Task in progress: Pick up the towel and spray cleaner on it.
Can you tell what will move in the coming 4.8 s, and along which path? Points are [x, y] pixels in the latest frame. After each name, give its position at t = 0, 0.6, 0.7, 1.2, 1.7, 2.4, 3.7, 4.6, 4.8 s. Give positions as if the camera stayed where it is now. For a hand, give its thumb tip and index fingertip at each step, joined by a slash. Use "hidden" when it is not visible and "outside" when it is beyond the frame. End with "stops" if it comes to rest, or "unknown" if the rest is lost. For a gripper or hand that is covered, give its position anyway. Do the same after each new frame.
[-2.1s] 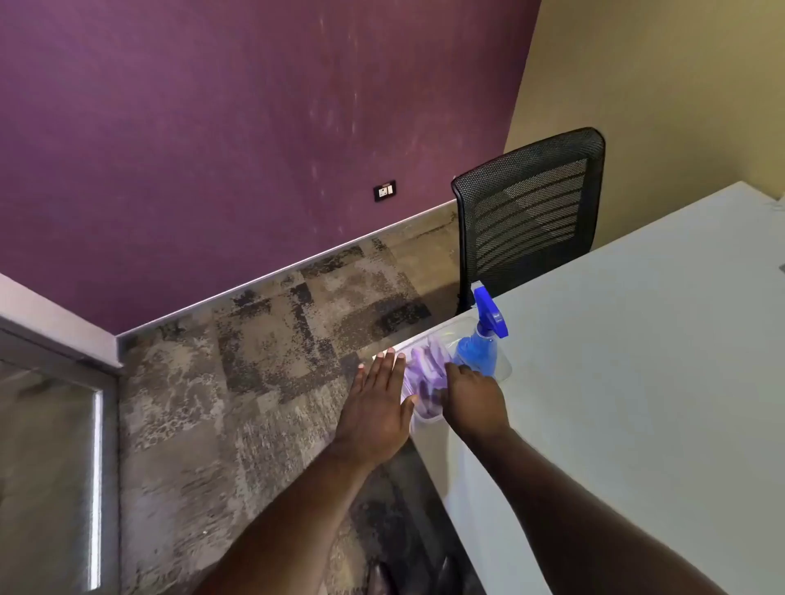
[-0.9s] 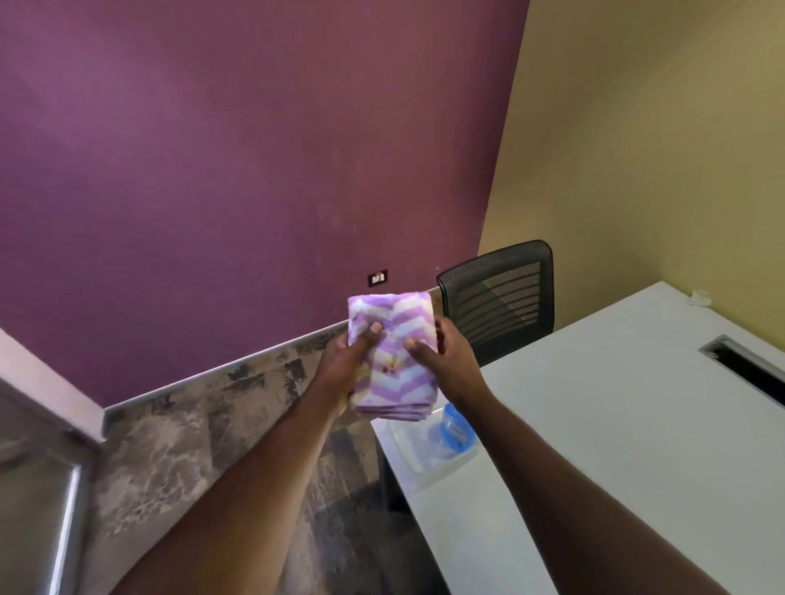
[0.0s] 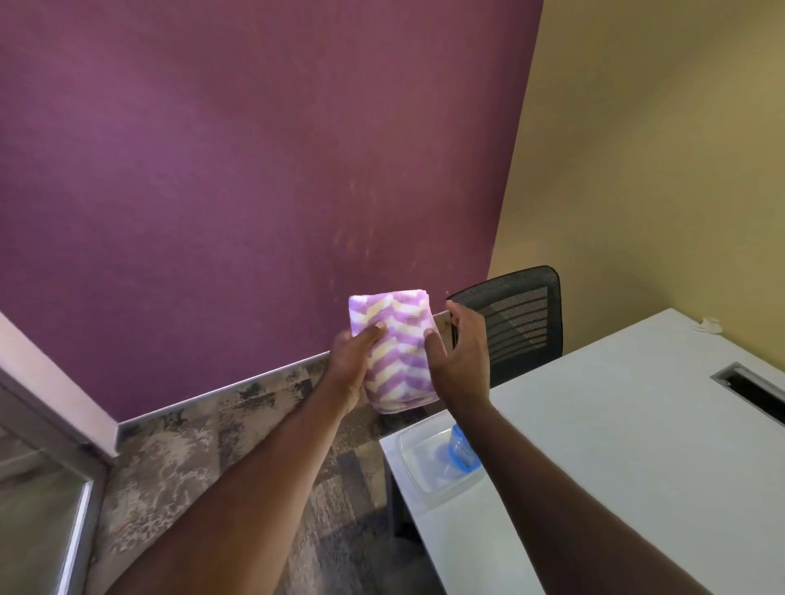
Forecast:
purple and white chevron towel: [396, 350] [386, 343] [386, 347] [387, 362] [385, 351] [367, 249] [326, 204] [329, 192] [330, 188]
blue spray bottle: [464, 445] [464, 445] [464, 445] [463, 429] [464, 425] [451, 376] [401, 386] [367, 368] [366, 384]
left hand: [385, 328]/[390, 329] [369, 317]/[377, 324] [369, 323]/[376, 329] [374, 340]/[381, 346] [369, 329]/[376, 334] [348, 220]/[361, 226] [302, 161]/[323, 170] [301, 172]/[332, 174] [287, 165]/[320, 163]
right hand: [427, 332]/[442, 311] [472, 384]/[495, 366] [467, 400]/[495, 380] [455, 406]/[472, 392] [454, 390]/[461, 385] [408, 277]/[427, 293] [364, 200]/[406, 261] [310, 199]/[334, 240] [302, 228]/[330, 268]

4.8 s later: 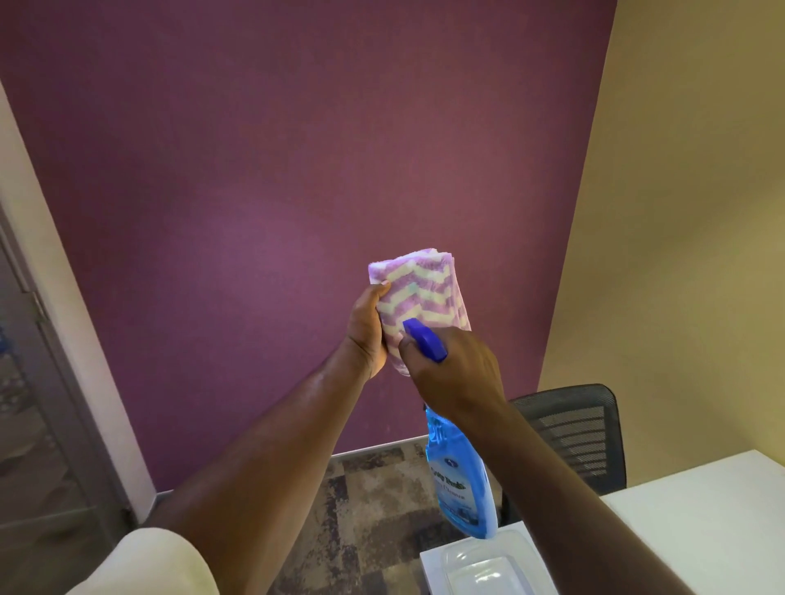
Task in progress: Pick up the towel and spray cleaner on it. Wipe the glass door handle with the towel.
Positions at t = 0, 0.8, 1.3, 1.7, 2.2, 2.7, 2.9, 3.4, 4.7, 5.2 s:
purple and white chevron towel: [418, 304] [419, 304] [434, 321] [443, 311] [455, 331] [461, 383] [457, 402] [442, 427] [443, 393] [407, 372]
blue spray bottle: [456, 454] [505, 471] [505, 447] [503, 485] [524, 485] [530, 487] [521, 501] [510, 539] [512, 554] [512, 554]
left hand: [391, 287]/[413, 286] [388, 279]/[409, 277] [414, 296]/[432, 297] [415, 286]/[435, 286] [426, 308]/[446, 308] [437, 361]/[454, 363] [433, 382]/[450, 384] [419, 407]/[434, 409] [420, 373]/[436, 374] [378, 347]/[399, 348]
right hand: [406, 334]/[420, 365] [468, 355]/[490, 391] [462, 325]/[479, 357] [437, 362]/[453, 384] [476, 378]/[495, 405] [501, 425]/[515, 443] [501, 450]/[515, 464] [499, 498]/[511, 503] [488, 434]/[511, 412] [413, 358]/[415, 342]

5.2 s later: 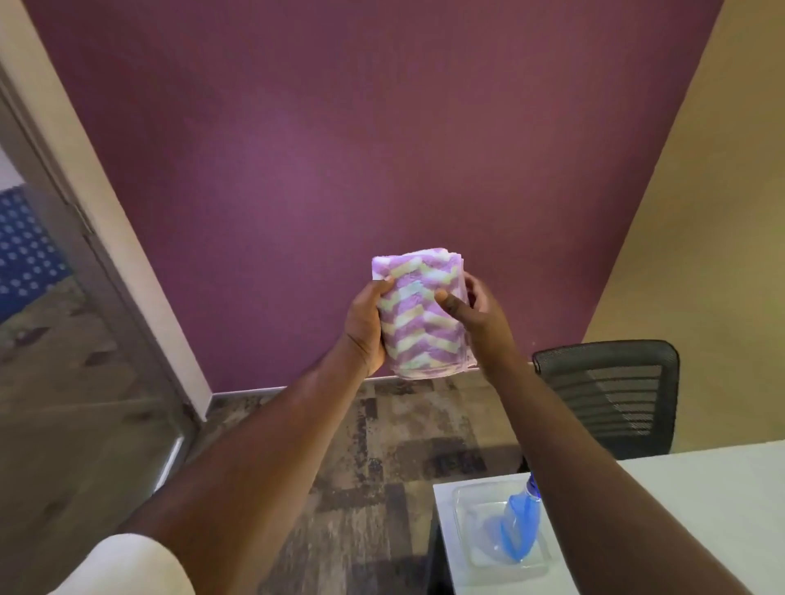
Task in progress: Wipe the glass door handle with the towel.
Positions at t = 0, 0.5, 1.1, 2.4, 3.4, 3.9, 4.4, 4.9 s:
purple and white chevron towel: [423, 314] [276, 270] [49, 255] outside outside outside outside outside
left hand: [391, 283]/[417, 285] [255, 251]/[262, 251] [7, 229]/[21, 232] outside outside outside outside outside
right hand: [430, 299]/[437, 279] [272, 264]/[276, 250] [32, 236]/[38, 225] outside outside outside outside outside

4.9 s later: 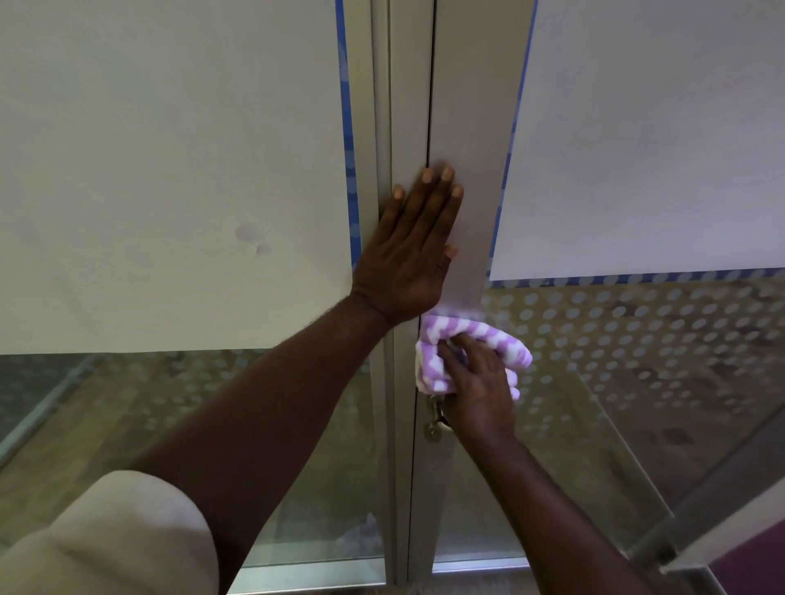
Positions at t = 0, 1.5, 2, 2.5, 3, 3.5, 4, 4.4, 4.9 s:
purple and white chevron towel: [469, 352] [467, 348] [470, 381] [465, 397] [472, 414] [470, 412] [491, 415] stops
right hand: [449, 376]/[444, 346] [441, 371]/[445, 339] [449, 404]/[442, 378] [435, 421]/[434, 410] [443, 465]/[445, 429] [435, 464]/[432, 427] [474, 469]/[461, 433] [464, 458]/[456, 424] [472, 459]/[462, 424]

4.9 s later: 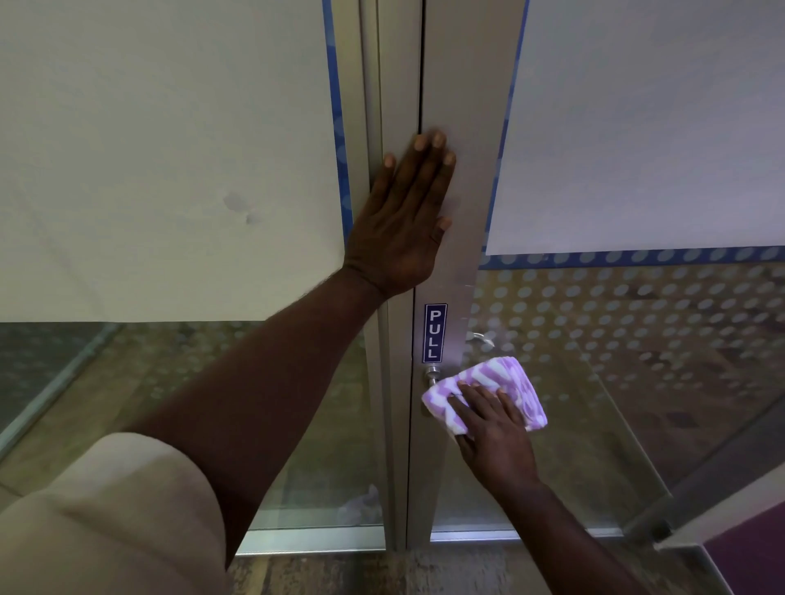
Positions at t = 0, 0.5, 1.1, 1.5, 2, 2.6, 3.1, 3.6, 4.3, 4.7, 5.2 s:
purple and white chevron towel: [486, 393] [497, 388] [490, 400] [488, 415] [456, 438] [535, 377] [513, 340] [524, 367] [579, 403] [559, 399] [516, 387]
left hand: [437, 204]/[432, 150] [437, 205]/[432, 150] [438, 207]/[434, 151] [438, 207]/[435, 152] [440, 215]/[437, 153] [520, 348]/[509, 344] [493, 318]/[503, 332] [475, 333]/[486, 327] [418, 293]/[426, 236] [433, 254]/[441, 193] [435, 242]/[440, 190]
right hand: [464, 433]/[456, 399] [490, 396]/[491, 376] [493, 402]/[498, 391] [495, 408]/[498, 419] [480, 421]/[475, 427] [560, 359]/[548, 351] [512, 382]/[509, 337] [561, 368]/[552, 347] [582, 396]/[589, 394] [558, 401]/[549, 397] [492, 427]/[494, 391]

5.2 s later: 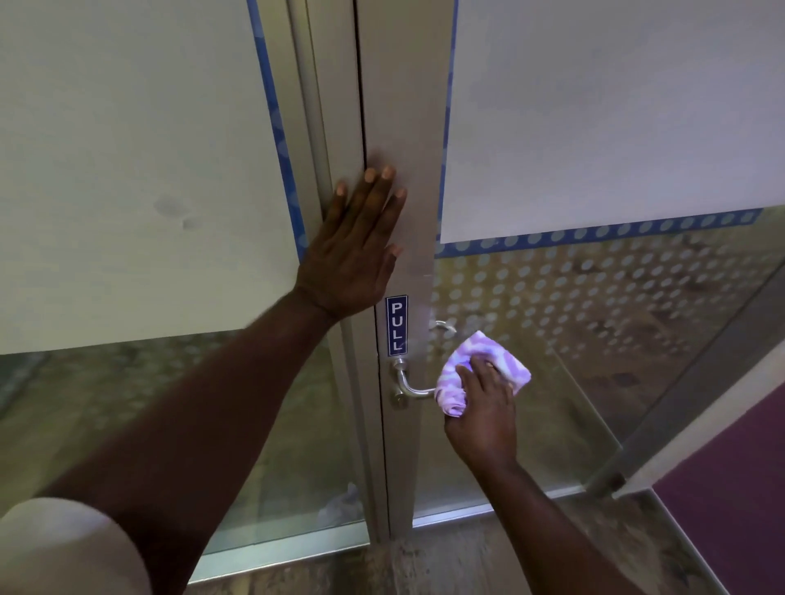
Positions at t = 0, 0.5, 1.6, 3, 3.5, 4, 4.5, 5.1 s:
purple and white chevron towel: [480, 369] [444, 380] [466, 394] [462, 387] [477, 384] [417, 385] [435, 436] [398, 340]
right hand: [461, 410]/[459, 375] [420, 425]/[418, 379] [462, 384]/[459, 379] [466, 387]/[465, 377] [458, 412]/[456, 382] [389, 434]/[385, 395] [418, 481]/[404, 462] [420, 322]/[421, 311]

